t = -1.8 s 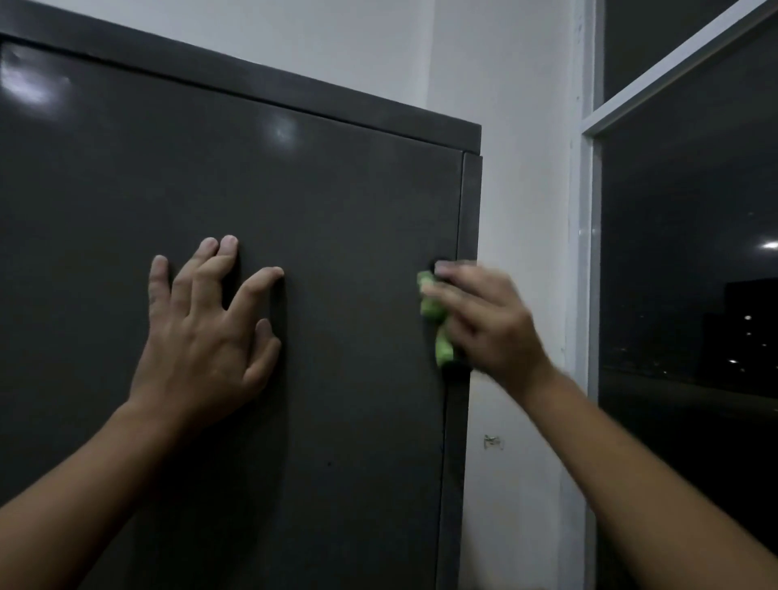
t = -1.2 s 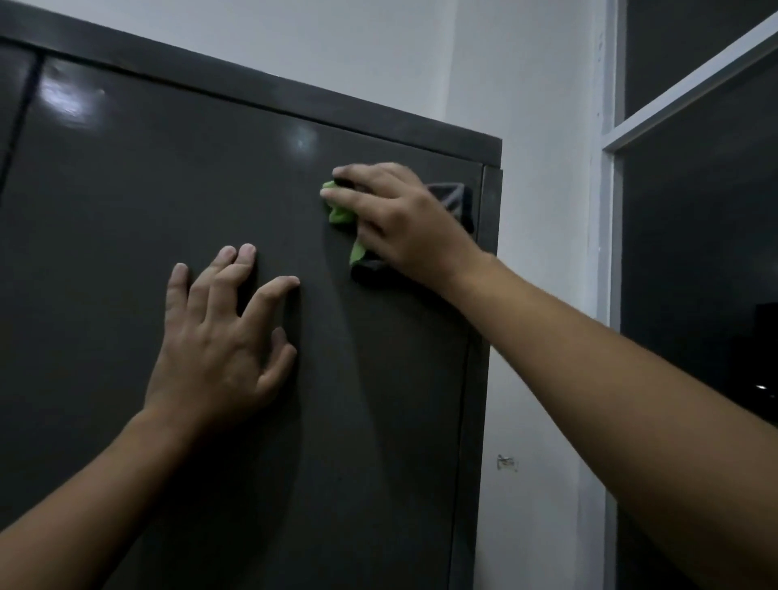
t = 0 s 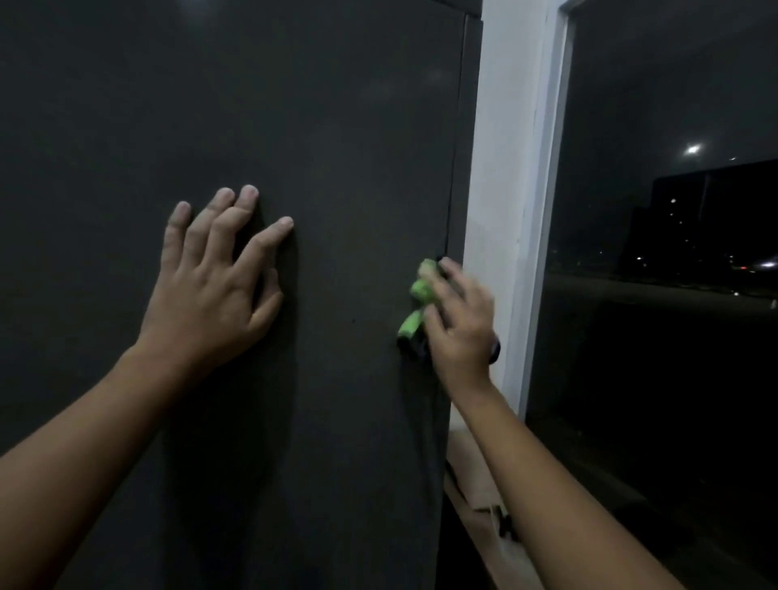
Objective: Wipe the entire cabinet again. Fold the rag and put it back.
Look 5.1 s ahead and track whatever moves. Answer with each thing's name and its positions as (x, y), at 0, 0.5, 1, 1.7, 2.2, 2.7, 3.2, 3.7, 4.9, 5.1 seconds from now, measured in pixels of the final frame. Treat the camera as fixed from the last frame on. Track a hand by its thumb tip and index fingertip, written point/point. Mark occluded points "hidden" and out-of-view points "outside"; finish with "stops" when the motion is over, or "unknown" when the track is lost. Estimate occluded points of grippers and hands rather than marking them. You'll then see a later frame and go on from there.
gray and green microfiber rag: (435, 313) (317, 509) (428, 438) outside (438, 438) (434, 535) (455, 245) (438, 448) (457, 457) (461, 489)
left hand: (273, 275)/(276, 216) (205, 424)/(236, 357) (189, 493)/(218, 421) (206, 543)/(237, 467) (288, 497)/(290, 441) (329, 446)/(335, 395) (380, 378)/(385, 333) (383, 379)/(384, 344) (463, 464)/(459, 435) (467, 534)/(457, 449)
right hand: (433, 300)/(430, 265) (312, 509)/(271, 484) (426, 449)/(426, 412) outside (440, 439)/(427, 421) (430, 528)/(410, 518) (457, 238)/(445, 214) (436, 444)/(417, 438) (445, 444)/(447, 407) (446, 441)/(455, 421)

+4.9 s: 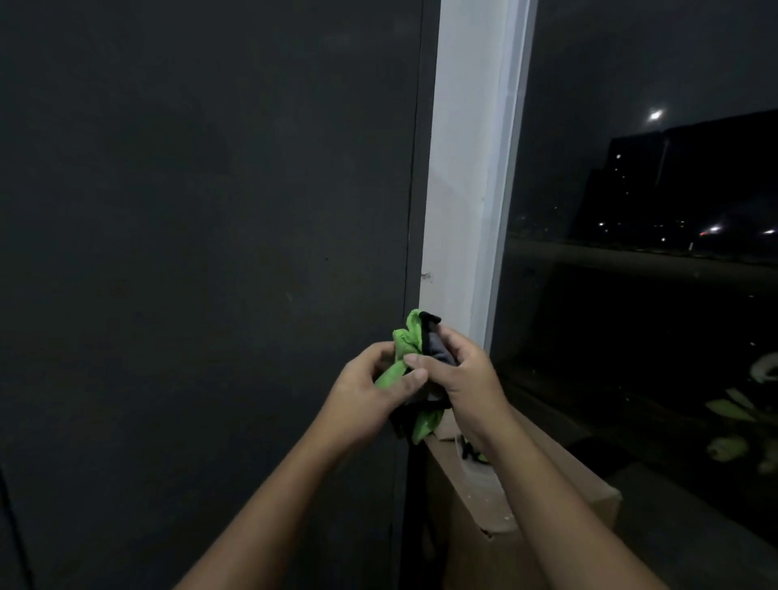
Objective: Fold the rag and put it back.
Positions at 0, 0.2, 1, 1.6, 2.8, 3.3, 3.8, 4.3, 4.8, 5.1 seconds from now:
gray and green microfiber rag: (418, 369) (421, 391) (370, 422) (338, 423) (333, 457) (403, 449) (445, 449) (498, 427) (520, 424) (543, 426)
left hand: (423, 372)/(419, 351) (425, 421)/(417, 360) (380, 400)/(353, 384) (289, 371)/(274, 335) (298, 326)/(294, 311) (361, 432)/(350, 318) (392, 398)/(394, 384) (446, 375)/(428, 372) (487, 377)/(475, 390) (543, 371)/(549, 385)
right hand: (408, 359)/(410, 331) (408, 354)/(416, 342) (372, 350)/(362, 366) (366, 337)/(379, 378) (421, 466)/(417, 454) (465, 452)/(466, 399) (528, 424)/(516, 379) (554, 401)/(573, 415) (550, 398)/(565, 414) (538, 384)/(545, 411)

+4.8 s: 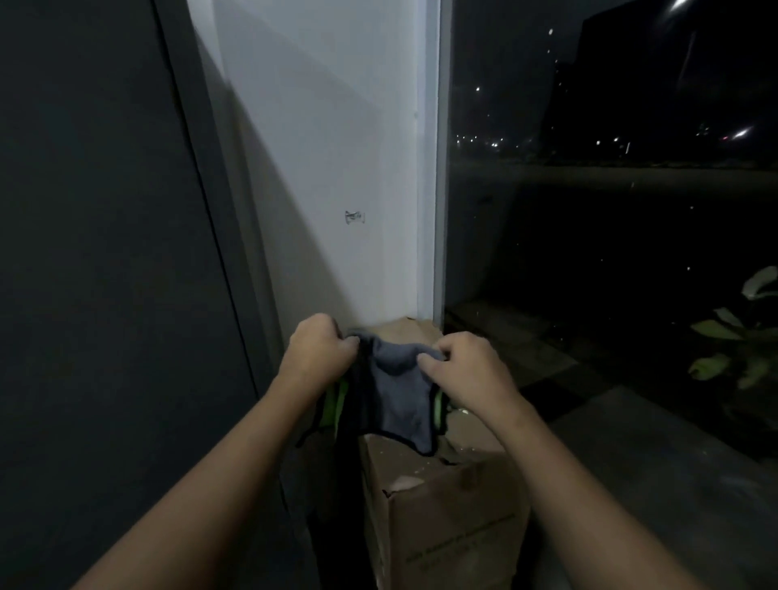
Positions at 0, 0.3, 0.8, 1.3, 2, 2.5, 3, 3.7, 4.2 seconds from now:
gray and green microfiber rag: (384, 389) (401, 392) (387, 366) (387, 376) (359, 402) (384, 376) (404, 364) (412, 408) (409, 417)
left hand: (353, 337)/(335, 353) (406, 327)/(416, 342) (368, 372)/(383, 327) (366, 386)/(368, 337) (307, 372)/(327, 382) (371, 376)/(369, 370) (379, 359)/(383, 351) (398, 408)/(397, 392) (395, 409)/(399, 388)
right hand: (421, 357)/(438, 374) (397, 344)/(409, 374) (409, 370)/(417, 330) (403, 353)/(409, 331) (417, 371)/(401, 370) (403, 372)/(402, 353) (436, 368)/(422, 354) (418, 415)/(416, 391) (414, 419)/(415, 399)

